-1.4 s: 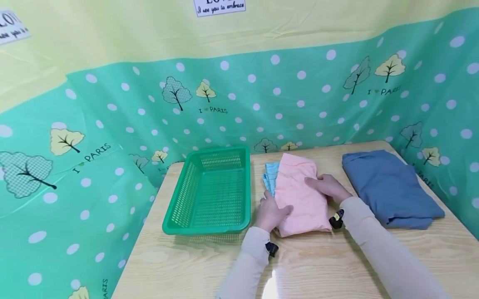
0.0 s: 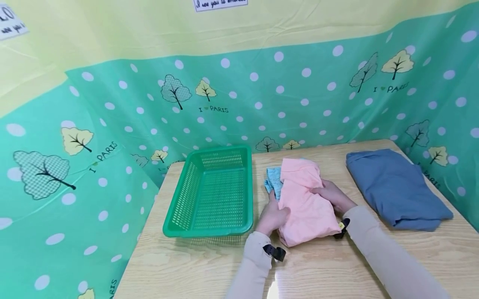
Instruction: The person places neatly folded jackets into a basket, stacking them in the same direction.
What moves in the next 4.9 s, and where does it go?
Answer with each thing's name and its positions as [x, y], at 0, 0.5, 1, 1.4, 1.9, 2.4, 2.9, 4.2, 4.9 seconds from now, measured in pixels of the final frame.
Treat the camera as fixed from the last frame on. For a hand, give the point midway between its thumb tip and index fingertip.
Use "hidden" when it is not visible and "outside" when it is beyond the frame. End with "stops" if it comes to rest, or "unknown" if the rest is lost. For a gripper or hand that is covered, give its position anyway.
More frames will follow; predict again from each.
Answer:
folded pink and light blue jacket stack: [304, 202] [304, 200] [304, 201] [304, 200] [302, 194] [289, 186] [270, 181] [228, 181] [218, 185]
left hand: [277, 199] [278, 198] [278, 198] [279, 194] [278, 187] [266, 178] [249, 174] [209, 173] [200, 177]
right hand: [308, 185] [310, 187] [310, 186] [310, 187] [309, 177] [297, 167] [281, 163] [243, 164] [236, 164]

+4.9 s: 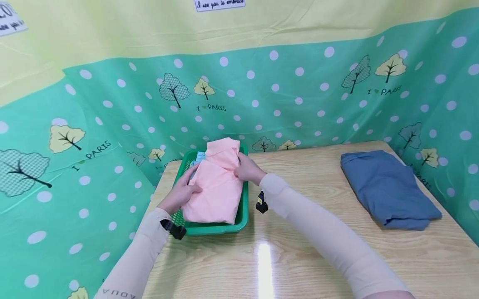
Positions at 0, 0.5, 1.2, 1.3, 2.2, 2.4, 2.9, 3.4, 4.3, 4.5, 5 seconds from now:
folded pink and light blue jacket stack: [215, 183] [212, 194] stops
folded dark blue jacket: [388, 189] [388, 189] [388, 189] [388, 189] [388, 189] [388, 189] [388, 189] [388, 189] [383, 188] [382, 188] [377, 188]
left hand: [197, 175] [193, 186] [204, 199] [204, 204] [217, 200] [229, 188] [260, 183] [307, 191] [346, 195] [351, 196] [354, 193]
right hand: [233, 163] [228, 166] [221, 186] [222, 188] [266, 176] [283, 172] [330, 166] [378, 166] [414, 180] [410, 184] [405, 185]

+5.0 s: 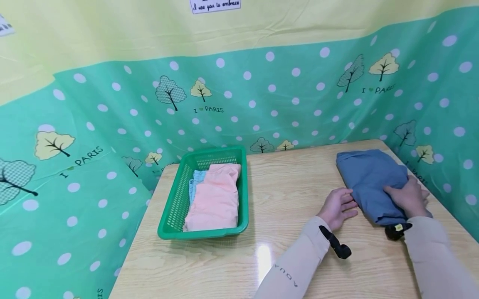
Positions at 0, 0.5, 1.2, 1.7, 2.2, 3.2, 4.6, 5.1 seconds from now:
folded dark blue jacket: [375, 186] [360, 187] [351, 191] [348, 196] [341, 196] [310, 177] [233, 172] [217, 174]
left hand: [352, 192] [347, 190] [343, 194] [337, 196] [327, 193] [293, 172] [208, 172] [189, 178]
right hand: [402, 182] [386, 182] [377, 184] [372, 187] [361, 189] [323, 178] [250, 165] [234, 168]

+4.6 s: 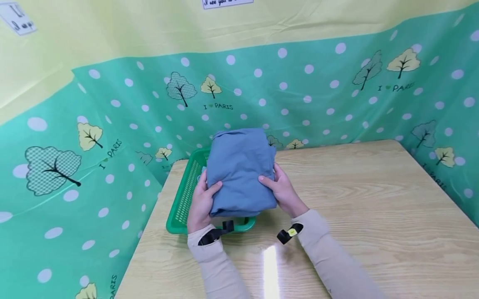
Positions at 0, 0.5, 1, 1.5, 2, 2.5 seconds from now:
folded dark blue jacket: [240, 172] [224, 173] [221, 178] [222, 185] [223, 189] [224, 190]
left hand: [214, 172] [196, 177] [189, 181] [193, 187] [188, 184] unknown
right hand: [259, 167] [242, 168] [237, 167] [237, 171] [233, 186] unknown

